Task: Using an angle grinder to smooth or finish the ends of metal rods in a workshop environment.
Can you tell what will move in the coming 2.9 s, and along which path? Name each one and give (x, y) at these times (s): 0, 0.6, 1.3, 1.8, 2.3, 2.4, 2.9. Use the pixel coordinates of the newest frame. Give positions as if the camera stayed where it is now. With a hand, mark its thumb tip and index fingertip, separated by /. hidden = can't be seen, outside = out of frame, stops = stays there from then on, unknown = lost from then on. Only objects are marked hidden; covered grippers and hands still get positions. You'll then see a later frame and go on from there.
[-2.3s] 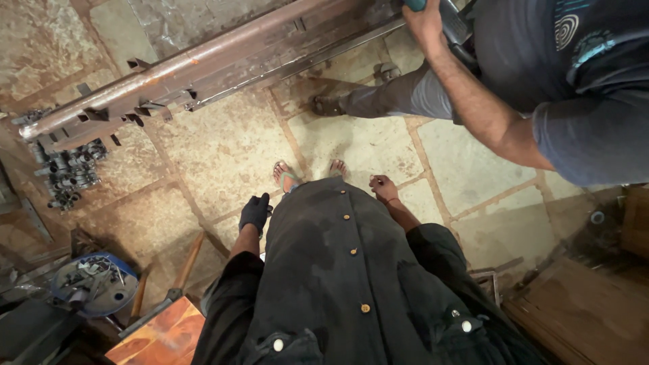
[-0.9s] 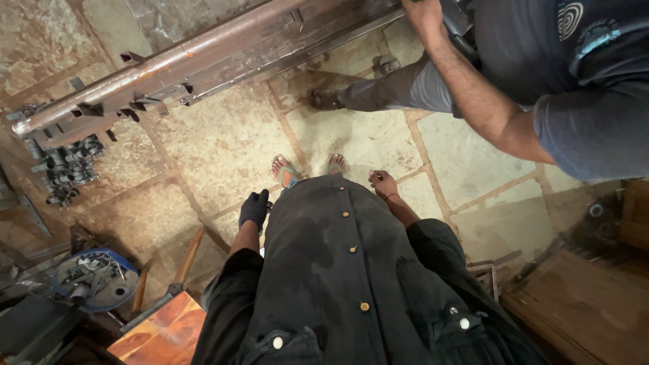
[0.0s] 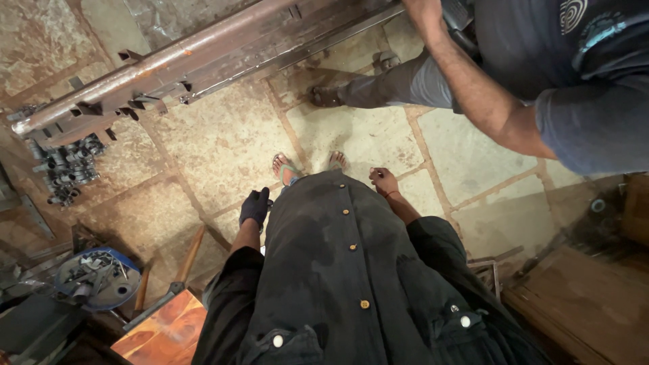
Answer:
short metal rod: (377, 172) (376, 173) (376, 178) (353, 196) (313, 181) (306, 176) (295, 168)
left hand: (267, 189)/(266, 198) (266, 189)/(266, 197) (268, 194)/(264, 203) (235, 188)/(227, 196) (196, 116)/(183, 117) (196, 107)/(183, 108) (222, 65)/(217, 60)
right hand: (371, 168)/(373, 170) (369, 170)/(372, 172) (369, 173)/(370, 175) (346, 196)/(350, 195) (307, 182)/(312, 186) (306, 176)/(311, 181) (290, 161)/(296, 166)

